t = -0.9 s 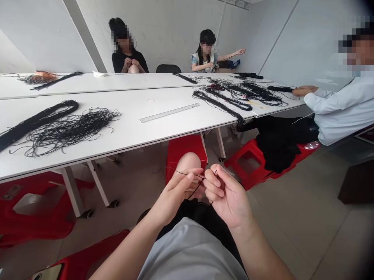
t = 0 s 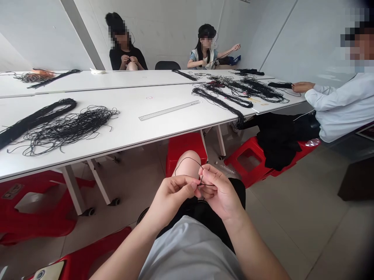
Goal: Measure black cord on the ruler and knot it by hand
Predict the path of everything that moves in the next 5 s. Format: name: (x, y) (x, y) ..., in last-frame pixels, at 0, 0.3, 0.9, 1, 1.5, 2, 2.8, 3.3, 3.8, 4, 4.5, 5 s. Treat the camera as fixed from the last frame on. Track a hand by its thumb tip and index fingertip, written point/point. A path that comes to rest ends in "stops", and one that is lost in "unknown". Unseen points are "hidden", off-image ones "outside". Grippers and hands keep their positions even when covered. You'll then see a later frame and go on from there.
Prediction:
short black cord: (200, 180) (199, 182) (202, 178) (202, 180) (202, 178) (199, 172) (193, 167) (190, 172) (190, 170) (189, 169) (188, 167) (187, 164)
left hand: (198, 183)/(203, 189) (196, 179)/(199, 193) (199, 178)/(206, 191) (196, 175)/(208, 190) (201, 177)/(203, 193) (199, 175)/(199, 183) (186, 167)/(183, 174) (189, 171)/(187, 176) (187, 170)/(185, 175) (186, 168)/(185, 173) (186, 165)/(184, 172) (186, 164)/(184, 170)
right hand: (204, 172)/(202, 177) (203, 171)/(202, 176) (209, 166)/(206, 170) (210, 166)/(207, 169) (206, 168)/(205, 172) (201, 165)/(200, 168) (208, 158)/(206, 160) (182, 187)/(193, 171) (182, 185)/(194, 168) unknown

